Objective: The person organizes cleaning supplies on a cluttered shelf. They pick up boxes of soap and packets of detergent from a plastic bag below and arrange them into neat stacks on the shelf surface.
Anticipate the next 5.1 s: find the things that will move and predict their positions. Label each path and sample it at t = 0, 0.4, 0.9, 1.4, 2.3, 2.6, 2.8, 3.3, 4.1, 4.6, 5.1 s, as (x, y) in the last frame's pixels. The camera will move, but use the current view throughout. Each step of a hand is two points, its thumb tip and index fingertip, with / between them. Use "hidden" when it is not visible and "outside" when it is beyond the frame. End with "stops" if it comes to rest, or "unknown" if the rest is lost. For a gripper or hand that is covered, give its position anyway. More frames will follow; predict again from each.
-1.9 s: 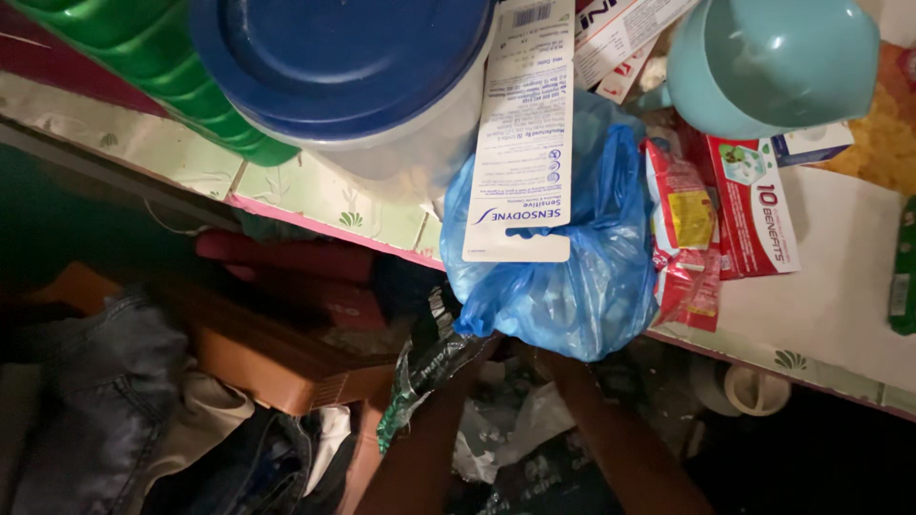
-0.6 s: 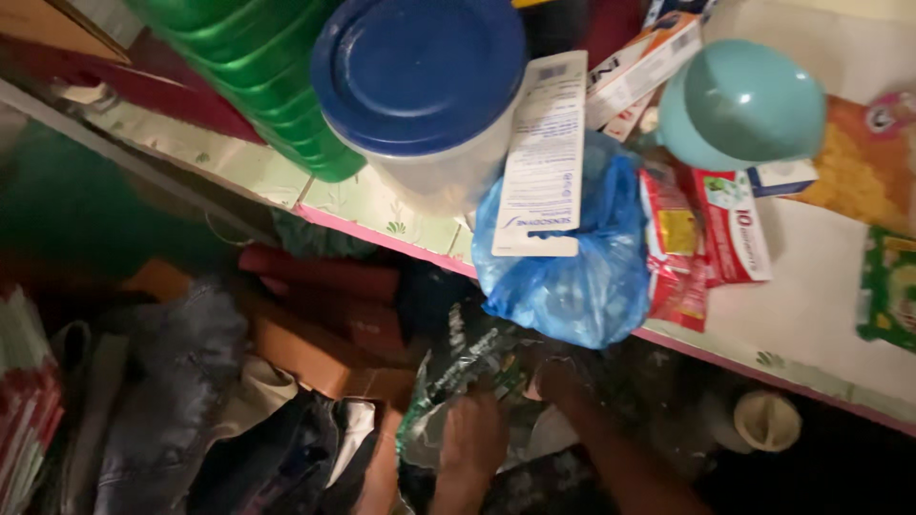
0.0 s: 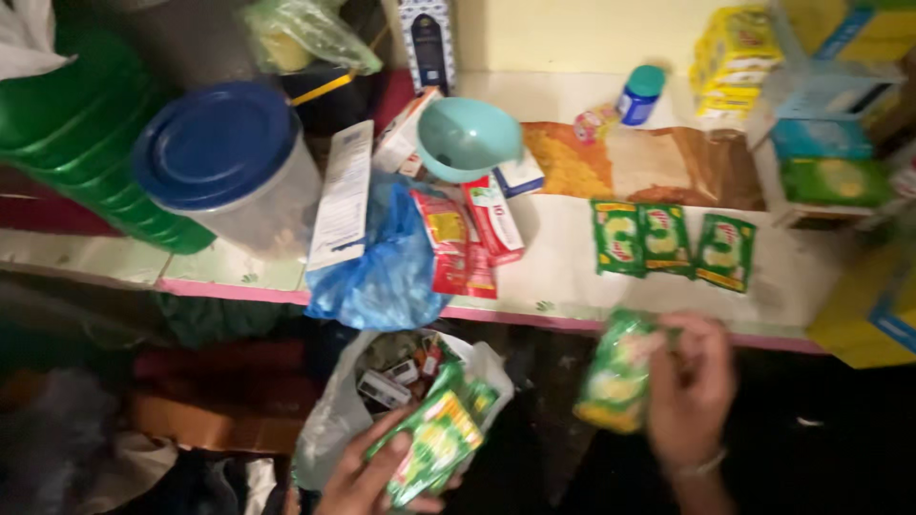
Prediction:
green Vim soap bar: (618, 372) (733, 251) (742, 256) (704, 258) (724, 253) (724, 248) (722, 249) (728, 241) (723, 240) (716, 220) (716, 220)
green Vim soap bar: (465, 401) (552, 243) (552, 235) (549, 235) (548, 223) (541, 233) stops
green Vim soap bar: (426, 446) (552, 270) (546, 249) (547, 250) (539, 253) (627, 303) (615, 298) (638, 301) (646, 313) (674, 278) (689, 279)
green Vim soap bar: (724, 252) (724, 252) (708, 260) (685, 241) (676, 236) stops
left hand: (407, 441)/(417, 399) (559, 281)/(547, 248) (573, 252)/(539, 215) (585, 271)/(537, 215) (575, 280)/(570, 238) (632, 334)/(659, 296) (622, 328)/(647, 288) (650, 322)/(664, 283) (649, 331)/(661, 299) (698, 307)/(701, 272) (441, 382)/(447, 384)
right hand: (644, 341)/(651, 320) (722, 262)/(751, 217) (729, 255)/(750, 232) (683, 271)/(702, 234) (744, 262)/(741, 248) (726, 268)/(715, 243) (725, 261)/(723, 239) (717, 278)/(698, 243) (736, 271)/(723, 243) (727, 253)/(721, 238) (733, 259)/(728, 247)

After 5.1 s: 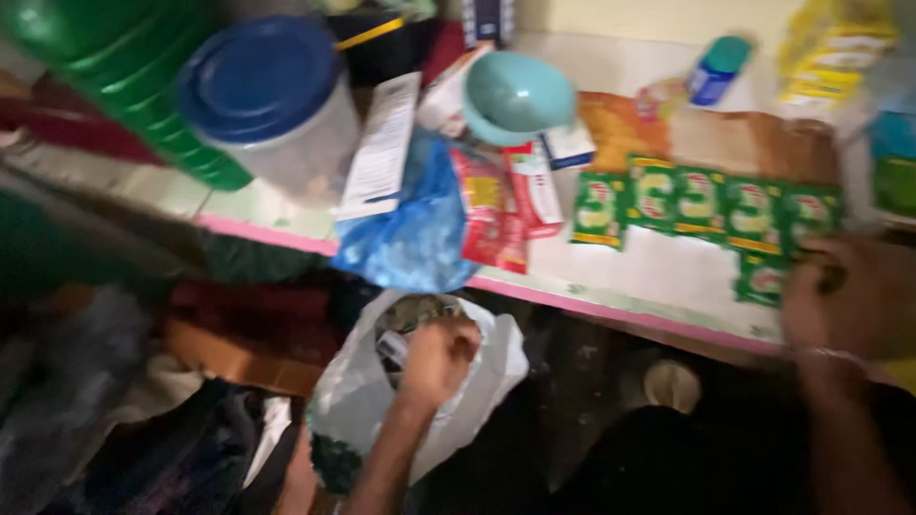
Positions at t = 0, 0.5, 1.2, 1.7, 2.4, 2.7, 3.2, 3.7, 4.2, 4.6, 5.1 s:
white and dark green plastic bag: (415, 393) (444, 385) (441, 389) (453, 381) (456, 394) (462, 386) (465, 385) (467, 400) (459, 393) (413, 375) (413, 375)
green Vim soap bar: hidden hidden hidden hidden hidden hidden hidden hidden hidden (444, 359) (604, 310)
green Vim soap bar: hidden hidden hidden hidden hidden hidden hidden hidden hidden (429, 323) (592, 272)
green Vim soap bar: hidden hidden hidden hidden hidden hidden hidden hidden hidden (473, 317) (671, 274)
left hand: (466, 350)/(472, 352) (432, 360)/(436, 355) (473, 363)/(470, 351) (487, 389)/(488, 375) (489, 388)/(489, 375) (476, 391)/(475, 377) (486, 332)/(482, 319) (478, 342)/(471, 329) (472, 357)/(468, 343) (451, 355)/(453, 333) (618, 315)/(613, 291)
right hand: (826, 271)/(823, 257) (536, 370)/(518, 347) (497, 377)/(512, 353) (487, 347)/(510, 295) (464, 344)/(459, 328) (491, 309)/(492, 293) (514, 308)/(515, 296) (519, 308)/(521, 300) (500, 336)/(491, 308) (489, 328)/(479, 310) (692, 301)/(708, 261)

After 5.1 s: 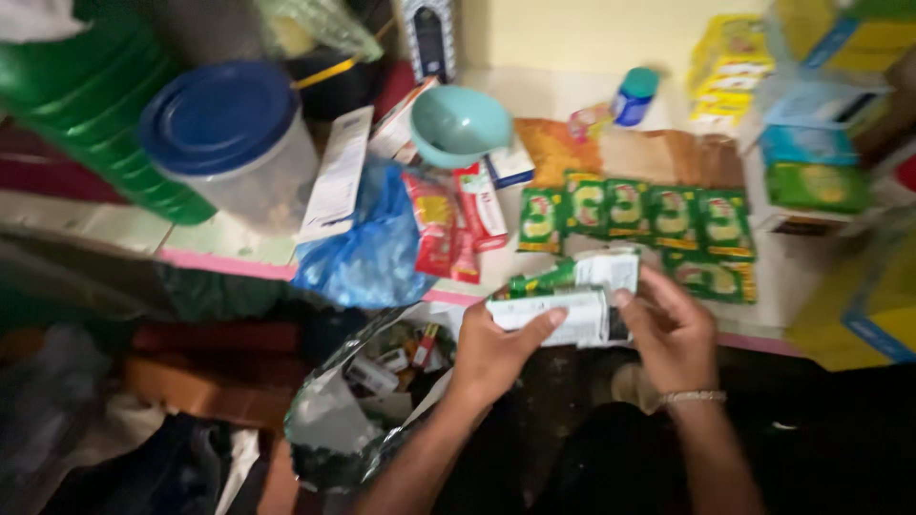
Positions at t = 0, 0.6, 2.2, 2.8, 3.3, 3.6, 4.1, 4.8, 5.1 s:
white and dark green plastic bag: (375, 401) (375, 401) (375, 401) (439, 402) (449, 429) (447, 434) (435, 434) (371, 383) (371, 383)
green Vim soap bar: (551, 318) (596, 277) stops
green Vim soap bar: (538, 283) (573, 258) (594, 213) stops
green Vim soap bar: (607, 279) (706, 249) (669, 216) stops
green Vim soap bar: hidden hidden hidden hidden hidden hidden hidden (449, 353) (579, 282)
green Vim soap bar: hidden hidden hidden hidden hidden hidden hidden (397, 346) (522, 290)
left hand: (556, 317)/(552, 297) (548, 298)/(611, 283) (478, 363)/(488, 360) (461, 353)/(466, 340) (473, 336)/(471, 325) (471, 342)/(467, 331) (467, 349)/(464, 336) (426, 350)/(425, 330) (545, 307)/(535, 281)
right hand: (623, 301)/(634, 264) (722, 273)/(722, 257) unknown

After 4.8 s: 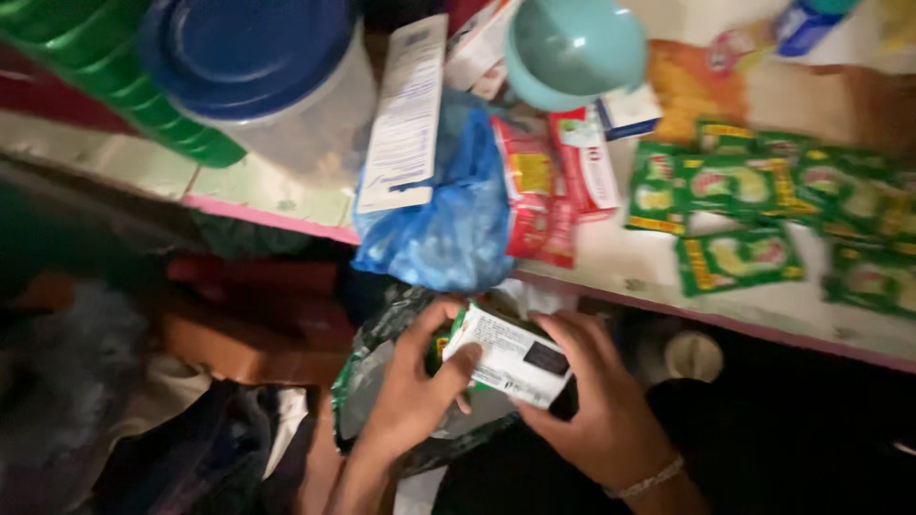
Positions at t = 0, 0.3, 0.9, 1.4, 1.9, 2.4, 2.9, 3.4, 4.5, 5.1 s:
white and dark green plastic bag: (422, 386) (422, 386) (422, 386) (422, 386) (422, 386) (422, 386) (422, 386) (422, 386) (457, 383) (448, 379)
green Vim soap bar: (510, 356) (690, 286) (884, 221) (892, 234) (872, 234) (879, 225) (863, 214) hidden hidden hidden
green Vim soap bar with white back: hidden (614, 311) (700, 213) (719, 246) (713, 251) (713, 251) (713, 251) (713, 251) (713, 251) hidden
green Vim soap bar: (447, 348) (593, 284) (664, 206) (669, 216) (642, 190) (649, 189) (674, 197) (682, 204) stops
left hand: (480, 350)/(476, 322) (641, 315)/(625, 275) (705, 226)/(710, 195) (659, 263)/(726, 247) (674, 215)/(679, 171) (668, 242)/(704, 203) (638, 251)/(697, 189) (551, 370)/(556, 380) (431, 285)/(431, 269) (423, 288)/(422, 272)
right hand: (524, 396)/(544, 310) (657, 330)/(699, 277) (886, 233)/(897, 226) outside (839, 248)/(876, 222) (851, 253)/(871, 223) (843, 248)/(857, 227) unknown

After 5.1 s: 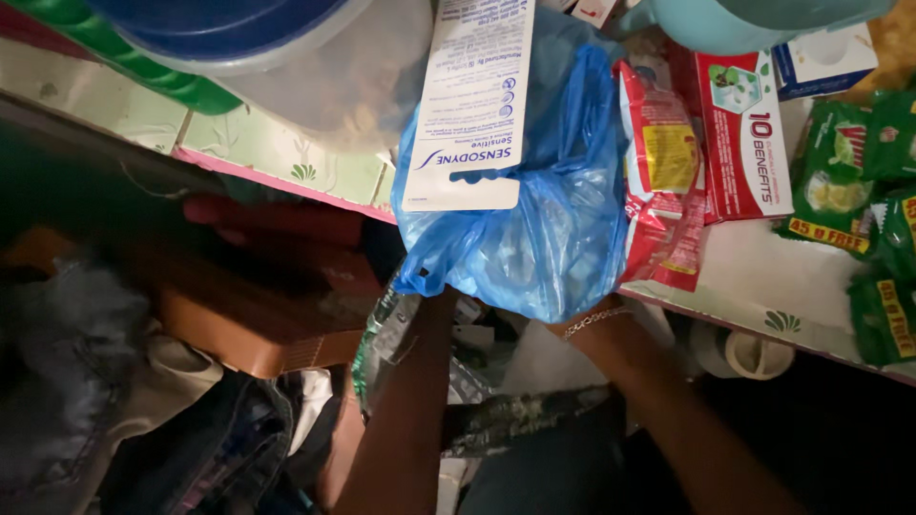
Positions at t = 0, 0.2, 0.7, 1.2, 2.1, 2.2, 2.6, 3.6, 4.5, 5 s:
white and dark green plastic bag: (494, 372) (490, 370) (476, 376) (490, 334) (476, 335) (460, 325) (478, 338) (480, 340) (510, 351) (483, 344)
left hand: (470, 260)/(469, 240) (475, 256)/(475, 237) (474, 314)/(479, 299) (449, 399)/(461, 389) (453, 354)/(463, 342) (453, 358)/(463, 347) (456, 352)/(467, 342) (451, 311)/(448, 299) (504, 343)/(498, 325) (491, 334)/(484, 316)
right hand: (549, 309)/(534, 295) (528, 328)/(514, 311) (475, 359)/(471, 345) (494, 310)/(497, 290) (484, 305)/(488, 283) (489, 297)/(496, 276) (482, 338)/(488, 321) (466, 350)/(474, 327) (494, 307)/(505, 273) (493, 322)/(491, 305)

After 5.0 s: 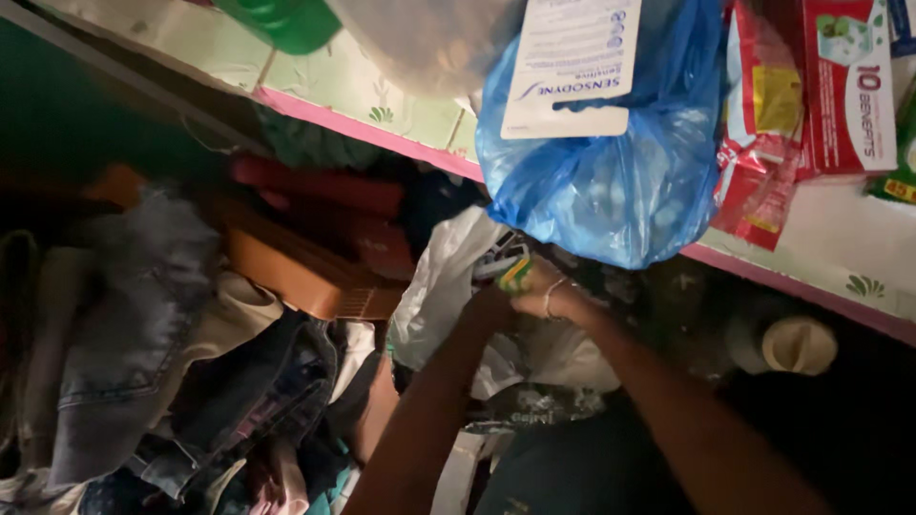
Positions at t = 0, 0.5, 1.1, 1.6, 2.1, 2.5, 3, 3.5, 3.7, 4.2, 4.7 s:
white and dark green plastic bag: (501, 329) (511, 352) (494, 356) (517, 362) stops
green Vim soap bar: (515, 272) (529, 307) (517, 304) outside outside outside outside outside outside outside outside
green Vim soap bar: hidden hidden hidden (565, 394) outside outside outside outside outside outside outside
left hand: (510, 320)/(504, 302) (515, 322)/(507, 316) (508, 324)/(499, 315) (546, 431)/(551, 375) outside outside outside outside outside outside outside
right hand: (517, 305)/(515, 288) (541, 330)/(546, 295) (522, 337)/(520, 276) outside outside outside outside outside outside outside outside

